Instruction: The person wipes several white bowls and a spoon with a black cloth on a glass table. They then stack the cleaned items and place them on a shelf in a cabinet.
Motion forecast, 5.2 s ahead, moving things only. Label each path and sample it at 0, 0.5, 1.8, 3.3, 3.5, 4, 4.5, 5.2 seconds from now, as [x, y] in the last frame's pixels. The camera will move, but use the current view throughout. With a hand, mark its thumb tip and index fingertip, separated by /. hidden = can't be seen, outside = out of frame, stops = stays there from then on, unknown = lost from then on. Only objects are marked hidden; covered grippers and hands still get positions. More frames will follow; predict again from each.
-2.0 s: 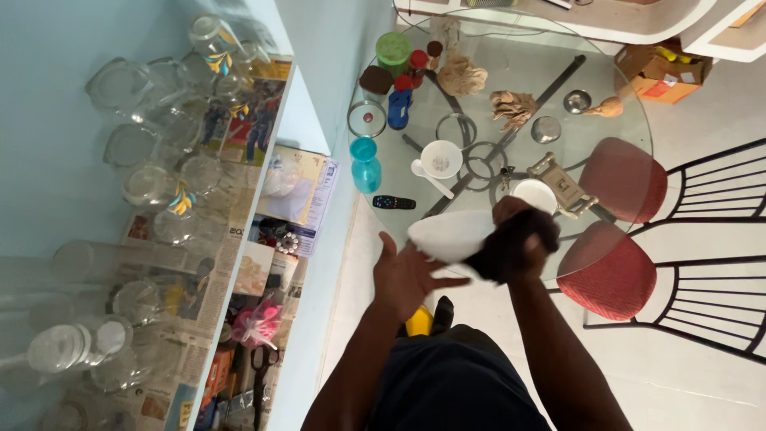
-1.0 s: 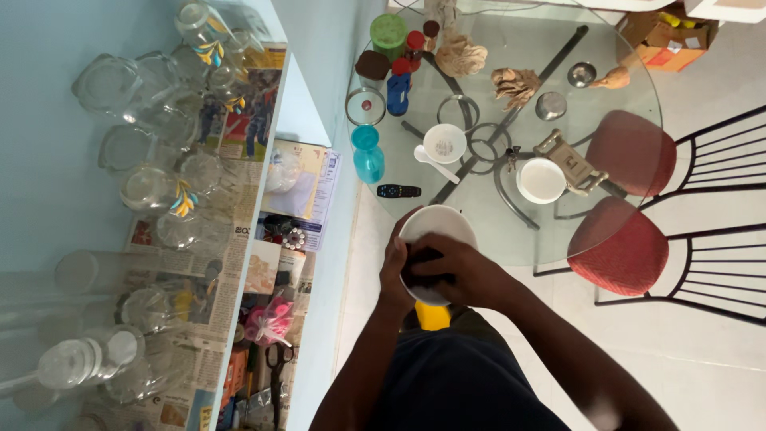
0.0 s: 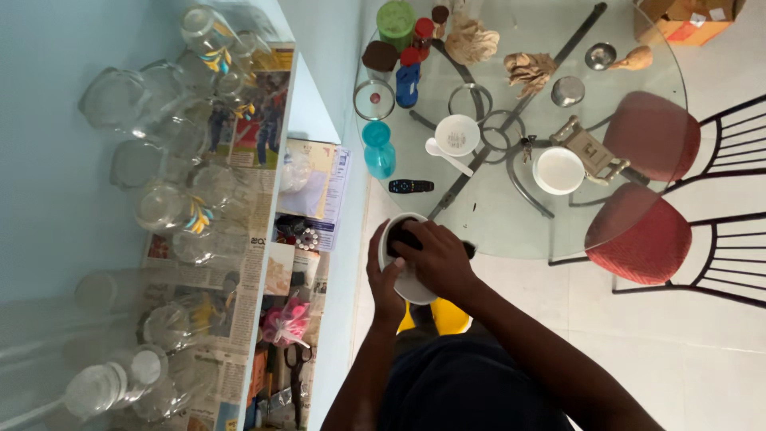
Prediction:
black cloth: [405, 237] [462, 255] [547, 219] [535, 222] [535, 222] [534, 221] [543, 235] [533, 215]
white bowl with printed label: [409, 256] [420, 256] [509, 203] [530, 172] stops
white bowl with printed label: [457, 135] [457, 135] [457, 135] [457, 135] [457, 135] [481, 139] [484, 139] [499, 183]
left hand: [400, 265]/[388, 226] [394, 265]/[396, 233] [486, 217]/[482, 197] [466, 157]/[466, 163] [468, 157]/[469, 164] [474, 157]/[474, 163] [475, 154]/[477, 159] [474, 198]/[473, 207]
right hand: [411, 262]/[398, 249] [470, 256]/[463, 248] [526, 200]/[535, 211] [534, 194]/[536, 208] [535, 192]/[537, 206] [534, 191]/[537, 206] [540, 209]/[534, 213] [524, 189]/[516, 193]

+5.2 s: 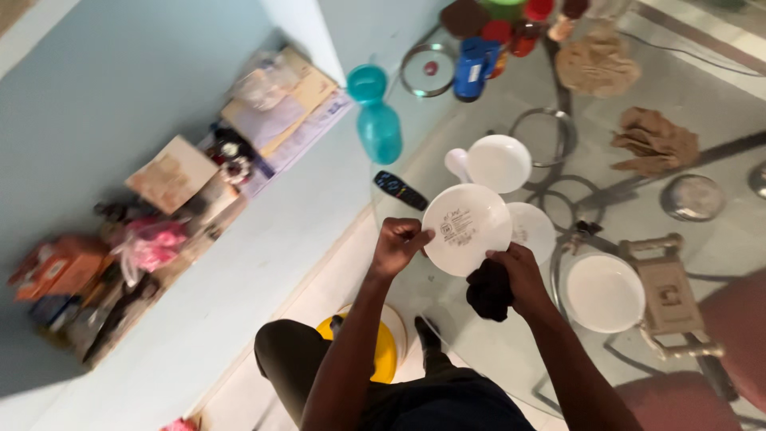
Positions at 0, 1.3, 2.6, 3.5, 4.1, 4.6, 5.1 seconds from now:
black cloth: [488, 291] [370, 280] [359, 282] [376, 251] [361, 279] [359, 282] [369, 256]
white bowl with printed label: [467, 229] [337, 296] [328, 290] [307, 305] [291, 305] [282, 314] [290, 317]
left hand: [424, 231]/[421, 243] [341, 268]/[374, 255] [334, 266]/[363, 248] [322, 272]/[353, 234] [311, 271]/[338, 231] [316, 277]/[342, 226] [325, 278]/[354, 227]
right hand: [493, 253]/[484, 253] [392, 303]/[368, 297] [377, 302]/[348, 296] [391, 277]/[364, 252] [378, 299]/[352, 286] [383, 302]/[350, 292] [384, 290]/[363, 251]

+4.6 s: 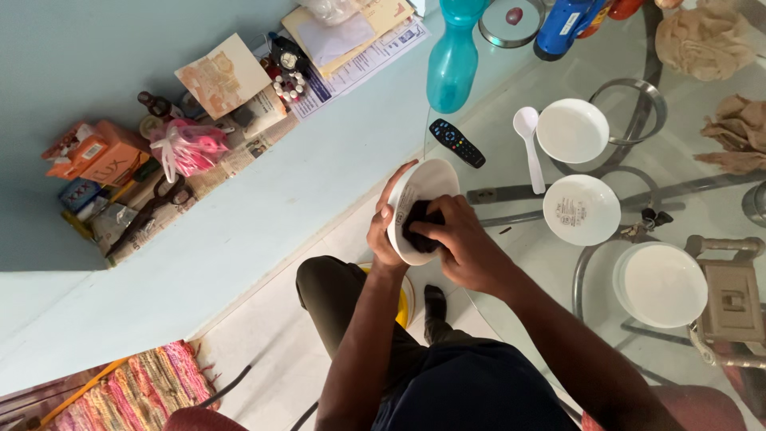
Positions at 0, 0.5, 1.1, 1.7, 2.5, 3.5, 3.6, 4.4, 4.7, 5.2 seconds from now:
black cloth: [421, 225] [439, 199] [459, 215] [469, 220] [425, 207] [424, 233] [419, 240] [432, 246] [499, 232] [466, 256]
white bowl with printed label: [423, 211] [431, 214] [411, 211] [413, 210] [428, 219] [423, 219] [424, 218] [417, 213] [396, 208] [419, 209]
left hand: [384, 208]/[414, 163] [394, 211]/[428, 166] [358, 201]/[400, 180] [357, 198]/[401, 175] [389, 212]/[426, 173] [378, 213]/[413, 172] [379, 212]/[415, 173] [365, 207]/[402, 173] [351, 204]/[391, 175] [361, 203]/[404, 178]
right hand: [442, 250]/[411, 232] [447, 237]/[435, 192] [473, 241]/[454, 214] [466, 233]/[464, 207] [428, 221]/[425, 194] [439, 255]/[415, 237] [434, 258]/[410, 240] [448, 262]/[425, 255] [541, 210]/[515, 194] [464, 261]/[445, 241]

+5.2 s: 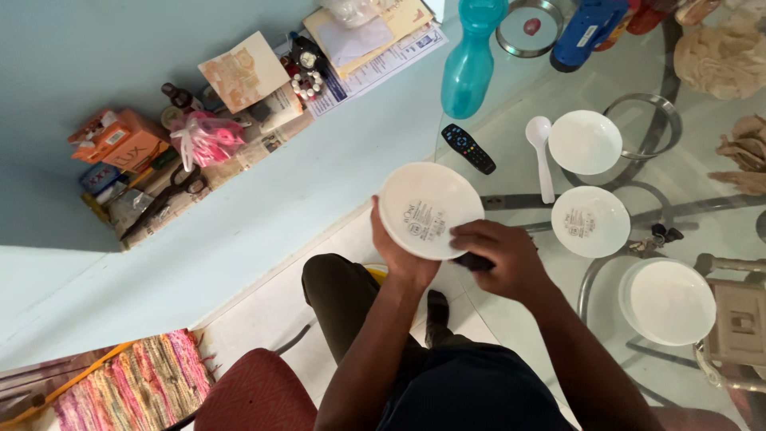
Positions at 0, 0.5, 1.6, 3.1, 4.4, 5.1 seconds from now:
black cloth: [475, 260] [502, 236] [442, 230] [460, 172] [463, 200] [490, 196]
white bowl with printed label: [430, 211] [439, 210] [426, 208] [409, 202] [436, 225] [452, 200]
left hand: [372, 203]/[415, 179] [416, 196]/[411, 218] [402, 197]/[413, 224] [357, 213]/[369, 205] [465, 252]/[450, 228] [478, 247]/[460, 244]
right hand: [473, 264]/[455, 244] [517, 191]/[511, 181] [430, 246]/[429, 199] [470, 174]/[455, 147] [478, 205]/[475, 188] [485, 197]/[451, 184]

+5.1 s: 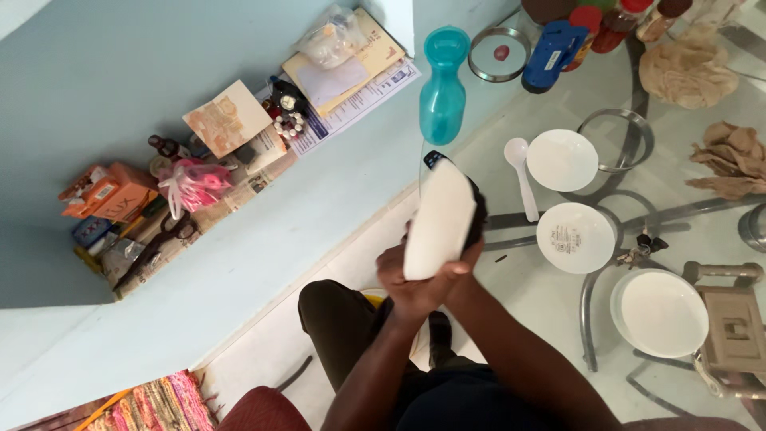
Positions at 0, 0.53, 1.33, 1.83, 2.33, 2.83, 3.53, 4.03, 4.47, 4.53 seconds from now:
black cloth: [476, 213] [476, 202] [408, 208] [448, 197] [393, 219] [435, 201] [435, 316] [523, 231] [498, 313] [503, 314]
white bowl with printed label: [438, 220] [434, 238] [421, 230] [413, 225] [410, 223] [407, 221] [433, 217] [413, 230] [459, 247] [470, 247]
left hand: [463, 268]/[446, 265] [433, 262]/[429, 245] [392, 235]/[405, 266] [397, 252]/[401, 272] [373, 212]/[406, 230] [431, 247]/[415, 252] [456, 265]/[438, 260] [415, 275]/[416, 269] [442, 285]/[443, 278] [451, 285]/[451, 278]
right hand: [471, 215]/[438, 203] [480, 198]/[469, 182] [416, 213]/[412, 167] [453, 183]/[431, 157] [399, 234]/[400, 186] [437, 167]/[408, 161] [465, 207]/[414, 202] [544, 219]/[524, 194] [487, 267]/[486, 280] [497, 270]/[487, 276]

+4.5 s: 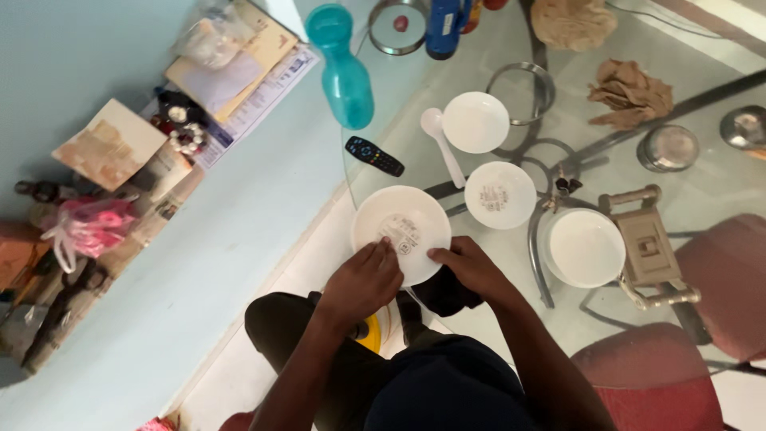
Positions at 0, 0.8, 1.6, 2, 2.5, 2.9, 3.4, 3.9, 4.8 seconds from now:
black cloth: [446, 291] [490, 303] [497, 275] [496, 271] stops
white bowl with printed label: [401, 235] [483, 225] [524, 197] [516, 195] [511, 194] stops
left hand: [388, 276]/[387, 268] [439, 262]/[438, 257] [415, 270]/[431, 263] [398, 284]/[415, 275] [401, 291]/[418, 281] [407, 292]/[422, 282] [412, 295]/[428, 286] stops
right hand: [432, 251]/[427, 258] [487, 262]/[482, 279] [512, 238]/[509, 252] [509, 234]/[507, 250] [507, 234]/[505, 248] [506, 230]/[501, 243] [507, 222]/[498, 240] [505, 229]/[500, 234] [507, 226]/[502, 233]

